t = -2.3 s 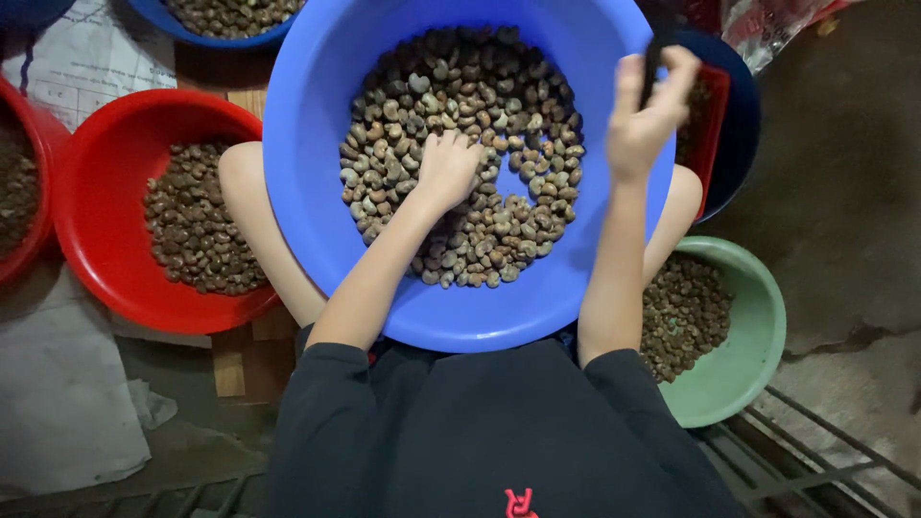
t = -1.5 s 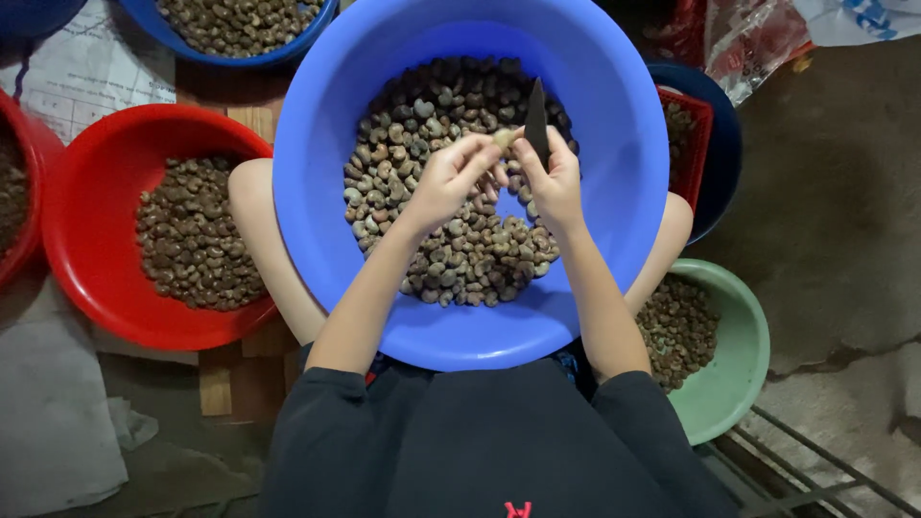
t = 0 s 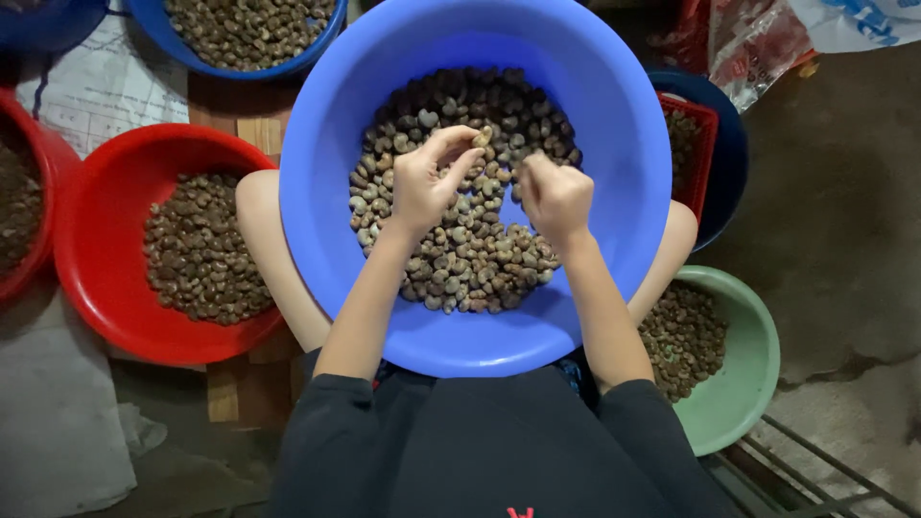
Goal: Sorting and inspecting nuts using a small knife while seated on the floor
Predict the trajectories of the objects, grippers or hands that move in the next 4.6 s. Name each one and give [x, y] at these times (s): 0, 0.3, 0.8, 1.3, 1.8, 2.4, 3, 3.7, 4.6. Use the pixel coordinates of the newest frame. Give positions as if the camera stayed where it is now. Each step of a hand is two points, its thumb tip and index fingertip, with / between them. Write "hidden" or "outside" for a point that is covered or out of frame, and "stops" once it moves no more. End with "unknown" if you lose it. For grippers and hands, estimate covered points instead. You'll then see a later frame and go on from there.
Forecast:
small dark knife: [521, 155] [514, 157] [534, 129] [525, 147] [543, 134] [762, 107] [627, 65] [504, 123] [530, 132]
cashew nut: [482, 137] [487, 138] [508, 168] [489, 152] [506, 166] hidden hidden hidden hidden
cashew nut: hidden hidden hidden hidden hidden hidden hidden [475, 114] [506, 151]
left hand: [480, 149]/[477, 133] [485, 153]/[485, 137] [510, 179]/[507, 155] [490, 164]/[494, 154] [504, 177]/[498, 164] [464, 217]/[438, 204] [446, 140]/[447, 133] [470, 125]/[477, 114] [496, 160]/[497, 144]
right hand: [521, 164]/[524, 175] [518, 164]/[525, 170] [519, 157]/[509, 172] [531, 166]/[520, 180] [520, 157]/[527, 147] [734, 99]/[741, 86] [610, 87]/[609, 87] [521, 145]/[518, 137] [499, 158]/[513, 161]

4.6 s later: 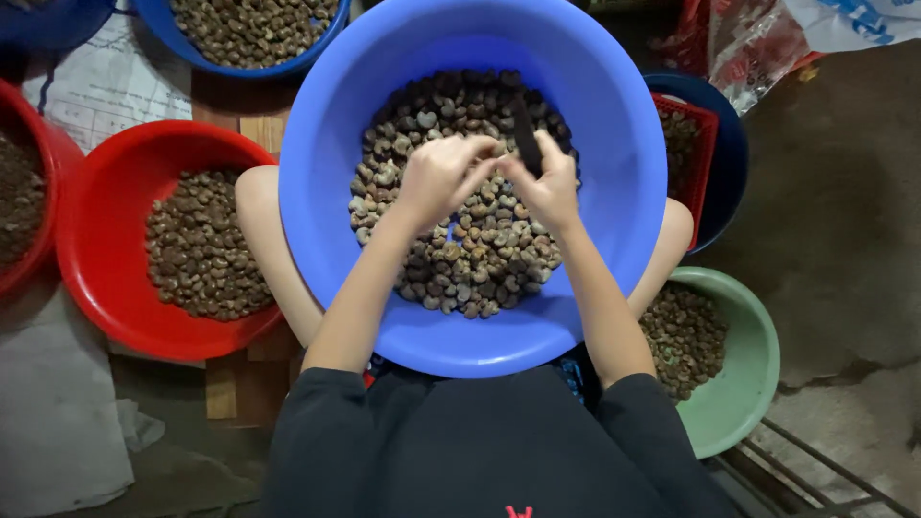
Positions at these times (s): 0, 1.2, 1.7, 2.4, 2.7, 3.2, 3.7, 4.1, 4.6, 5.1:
small dark knife: [525, 132] [510, 134] [533, 136] [517, 139] [542, 132] [763, 141] [566, 114] [551, 127] [521, 155] [511, 143]
cashew nut: hidden hidden hidden hidden hidden hidden hidden [519, 147] [502, 146] [497, 152]
left hand: [492, 160]/[493, 144] [479, 158]/[484, 146] [507, 180]/[509, 156] [486, 164]/[491, 160] [492, 168]/[496, 162] [498, 233]/[504, 227] [520, 164]/[514, 161] [500, 160]/[514, 159] [495, 150]/[508, 160] [491, 159]/[502, 166]
right hand: [495, 158]/[509, 161] [524, 152]/[535, 162] [516, 159]/[511, 165] [528, 151]/[537, 163] [527, 151]/[530, 146] [743, 117]/[778, 115] [544, 142]/[547, 141] [526, 152]/[522, 144] [517, 161]/[523, 170] [526, 160]/[539, 170]

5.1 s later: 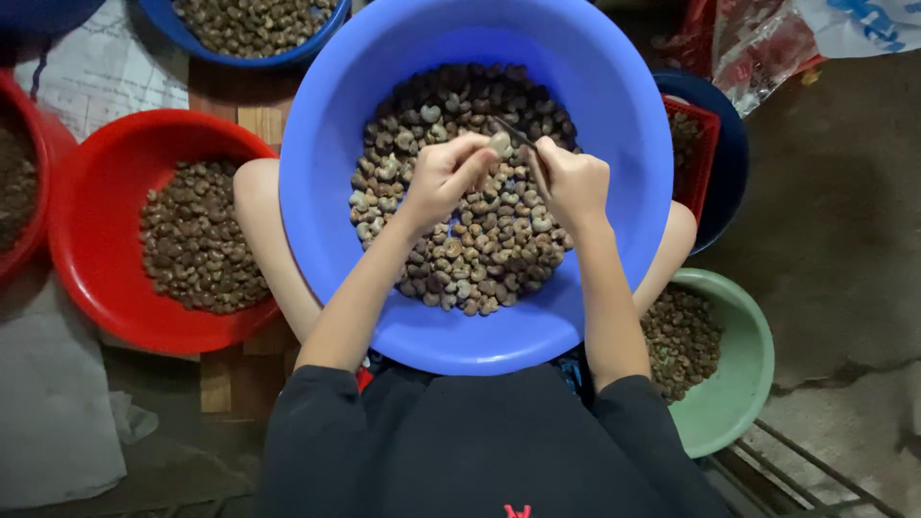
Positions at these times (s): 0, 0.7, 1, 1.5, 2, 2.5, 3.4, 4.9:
small dark knife: [514, 134] [541, 119] [512, 134] [528, 141] [532, 136] [515, 132] [752, 114] [670, 70]
large periwinkle basin of nuts: [476, 183] [476, 183] [476, 183] [476, 183] [476, 183] [476, 183] [476, 183] [490, 169]
cashew nut: [499, 144] [508, 156] [484, 130] [481, 135] [512, 164] [495, 134] hidden hidden
left hand: [494, 150]/[505, 158] [509, 168]/[509, 149] [489, 141]/[487, 122] [480, 145]/[481, 127] [506, 176]/[513, 158] [489, 148]/[497, 142] [558, 211]/[533, 188] [466, 187]/[429, 156]
right hand: [529, 152]/[541, 162] [523, 149]/[521, 157] [524, 152]/[530, 156] [535, 148]/[537, 154] [523, 167]/[505, 161] [531, 148]/[533, 145] [710, 109]/[719, 107] [668, 92]/[674, 106]

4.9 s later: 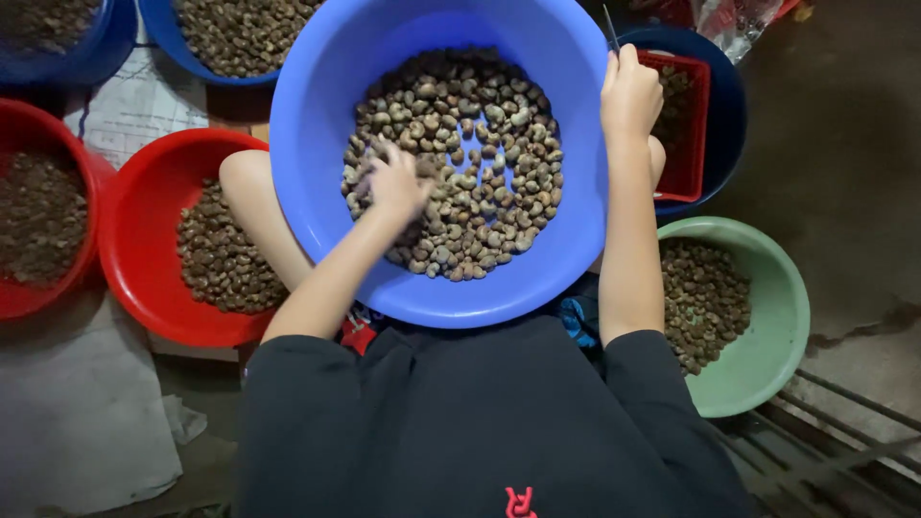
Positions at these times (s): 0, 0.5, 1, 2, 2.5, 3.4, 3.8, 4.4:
small dark knife: [610, 32] [604, 42] [610, 45] [461, 142] [466, 150] [456, 141] [480, 149] [487, 156]
cashew nut: hidden hidden hidden [438, 135] [437, 135] [418, 141] [444, 166] [437, 162]
left hand: [434, 178]/[396, 152] [439, 153]/[432, 143] [488, 126]/[488, 120] [429, 139]/[444, 142] [430, 145]/[440, 149] [421, 152]/[419, 138] [442, 173]/[439, 158] [432, 171]/[434, 157]
right hand: [612, 54]/[622, 68] [606, 66]/[618, 76] [612, 70]/[624, 84] [474, 142]/[474, 147] [476, 157]/[479, 157] [470, 156]/[473, 155] [471, 167]/[468, 173] [491, 163]/[491, 161]

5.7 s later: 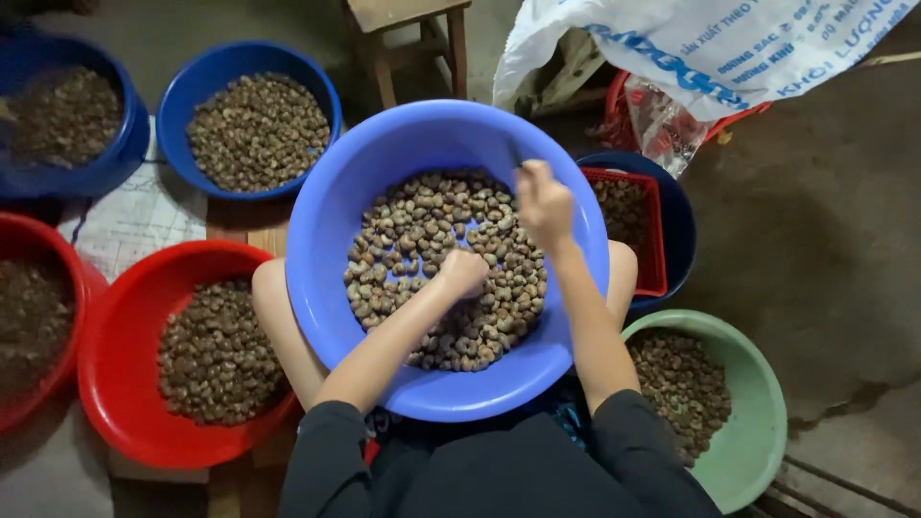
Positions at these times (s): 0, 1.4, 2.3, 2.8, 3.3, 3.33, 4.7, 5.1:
small dark knife: [515, 155] [483, 194] [475, 211] [473, 219] [484, 202] [484, 202] [476, 211] [467, 228]
cashew nut: hidden [476, 220] [438, 201] [446, 209] [466, 232] [466, 231] [455, 222] [450, 218]
left hand: [478, 274]/[474, 275] [462, 231]/[466, 220] [436, 213]/[441, 198] [445, 220]/[445, 203] [472, 254]/[467, 245] [468, 249]/[470, 245] [457, 231]/[463, 223] [453, 231]/[456, 226]
right hand: [520, 172]/[520, 164] [485, 219]/[478, 211] [489, 221]/[486, 216] [488, 229]/[485, 225] [474, 224]/[479, 234] [475, 225]/[479, 233] [474, 230]/[469, 228] [477, 233]/[478, 233]

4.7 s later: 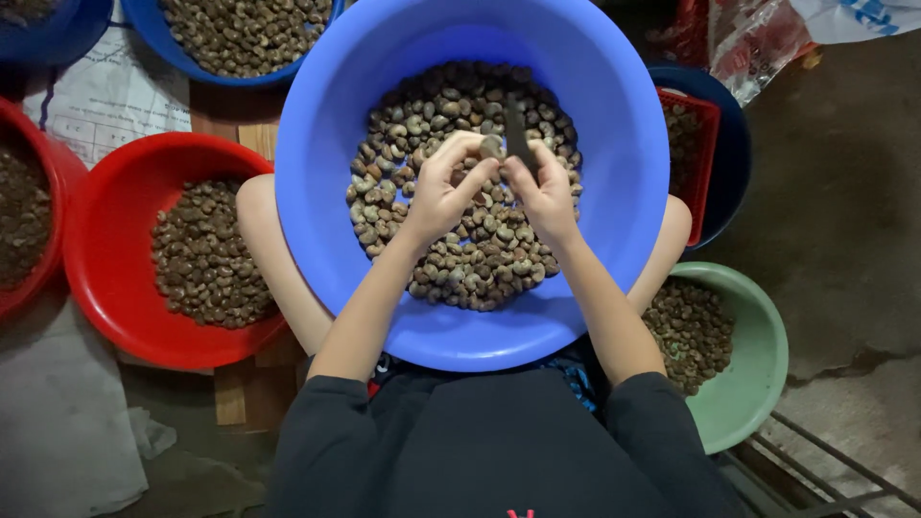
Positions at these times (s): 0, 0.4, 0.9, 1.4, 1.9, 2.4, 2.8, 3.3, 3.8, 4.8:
small dark knife: [517, 135] [504, 156] [640, 118] [580, 85] [509, 111] [507, 144] [522, 135] [528, 123] [527, 123] [493, 132]
cashew nut: hidden hidden hidden hidden [496, 147] [475, 135] [469, 128] [490, 145] [496, 145] [476, 162]
left hand: [492, 158]/[500, 149] [489, 160]/[492, 152] [505, 179]/[494, 158] [501, 173]/[504, 156] [496, 159]/[496, 133] [470, 149]/[480, 138] [459, 137]/[478, 129] [484, 162]/[486, 137] [492, 159]/[499, 137] [479, 174]/[480, 153]
right hand: [511, 158]/[504, 155] [516, 164]/[516, 163] [604, 112]/[612, 103] [559, 111]/[563, 119] [517, 146]/[494, 146] [512, 152]/[515, 149] [525, 142]/[525, 140] [525, 136]/[526, 140] [503, 145]/[508, 153] [488, 156]/[483, 170]

